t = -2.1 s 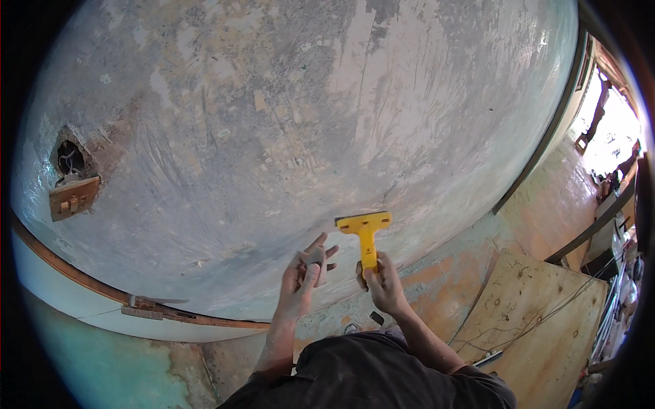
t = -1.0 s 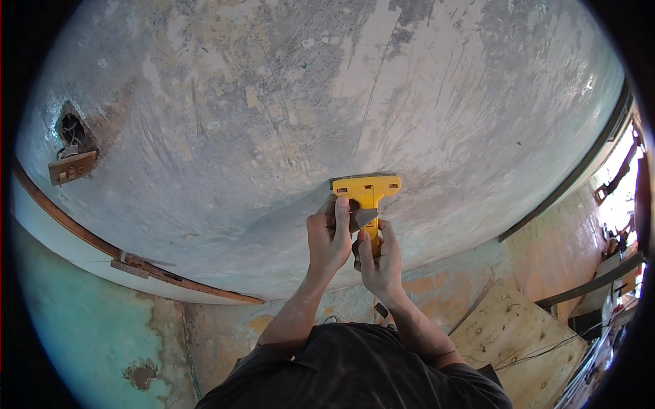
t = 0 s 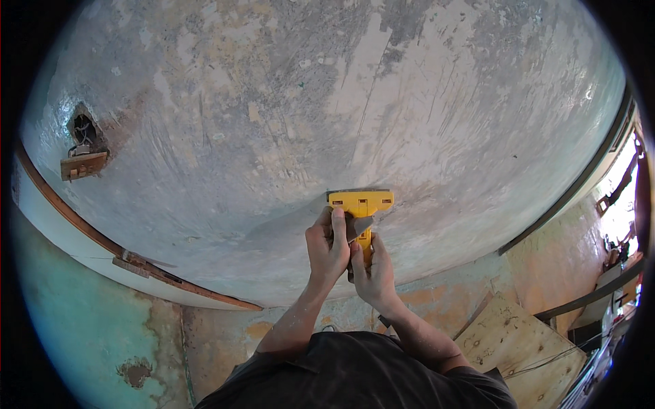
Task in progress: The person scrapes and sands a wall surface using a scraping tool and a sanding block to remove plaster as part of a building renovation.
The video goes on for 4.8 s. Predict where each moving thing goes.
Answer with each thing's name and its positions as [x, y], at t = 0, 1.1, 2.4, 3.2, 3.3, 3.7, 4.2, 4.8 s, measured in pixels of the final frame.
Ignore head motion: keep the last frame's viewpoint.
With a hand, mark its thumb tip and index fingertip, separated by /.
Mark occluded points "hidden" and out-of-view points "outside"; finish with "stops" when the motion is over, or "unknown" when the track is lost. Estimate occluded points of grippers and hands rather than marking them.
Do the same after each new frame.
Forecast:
yellow wall scraper: [362, 215] [394, 247] [449, 234] [375, 315] [375, 314] [381, 299] [366, 314] [363, 294]
metal putty knife with dark handle: [351, 228] [374, 261] [373, 268] [327, 312] [324, 312] hidden hidden hidden
left hand: [338, 208]/[349, 215] [364, 242]/[378, 251] [372, 244]/[390, 264] [328, 316]/[323, 316] [327, 316]/[322, 315] [348, 326]/[349, 322] [338, 350]/[342, 351] [342, 342]/[341, 343]
right hand: [355, 246]/[358, 245] [387, 271]/[382, 271] [430, 246]/[427, 244] [369, 319]/[368, 320] [372, 319]/[372, 317] [378, 306]/[381, 302] [364, 315]/[363, 314] [361, 297]/[358, 297]

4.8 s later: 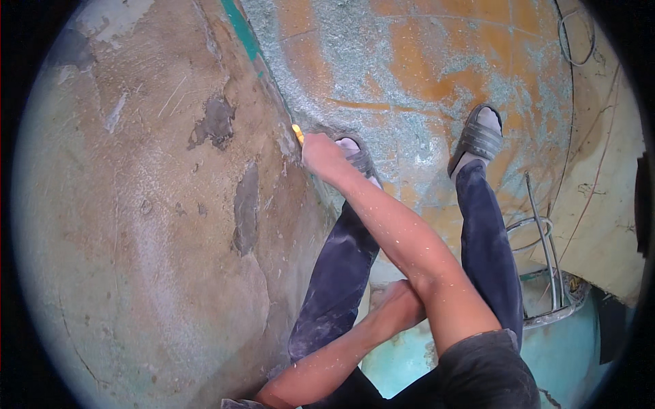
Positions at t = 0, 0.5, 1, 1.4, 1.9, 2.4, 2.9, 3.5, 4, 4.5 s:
yellow wall scraper: [300, 136] [301, 127] [305, 140] [308, 140] [309, 147] [276, 181] [291, 187] [322, 181] [321, 186] [317, 182]
left hand: [431, 301]/[433, 294] [431, 307]/[432, 298] [427, 303]/[429, 295] [427, 304]/[431, 295] [430, 307]/[429, 300] [433, 301]/[437, 296] [436, 300]/[440, 290] [430, 308]/[429, 308] [426, 316]/[426, 314] [412, 317]/[410, 317]
right hand: [310, 144]/[312, 146] [307, 141]/[311, 143] [312, 151]/[315, 154] [318, 151]/[319, 154] [313, 160]/[316, 161] [292, 197]/[296, 192] [307, 195]/[306, 187] [324, 192]/[326, 194] [330, 192]/[329, 190] [325, 198]/[326, 196]

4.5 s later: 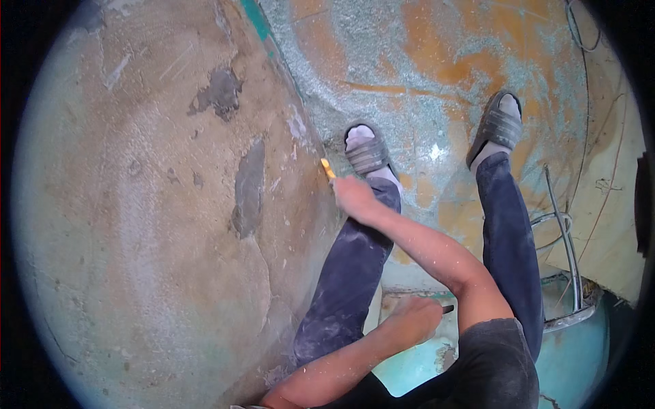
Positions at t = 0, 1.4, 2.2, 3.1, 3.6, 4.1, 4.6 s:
yellow wall scraper: [330, 172] [347, 192] [329, 177] [331, 165] [331, 156] [326, 175] [330, 178]
metal putty knife with dark handle: [445, 309] hidden [438, 289] [442, 286] hidden hidden hidden
left hand: [428, 317]/[427, 317] [438, 310]/[437, 309] [431, 301]/[433, 297] [436, 297]/[438, 296] [435, 297]/[435, 294] [436, 296]/[438, 293] [436, 290]/[440, 288]
right hand: [338, 188]/[339, 186] [354, 207]/[355, 207] [343, 188]/[345, 187] [341, 181]/[343, 180] [341, 172]/[343, 170] [338, 185]/[340, 185] [342, 186]/[345, 185]

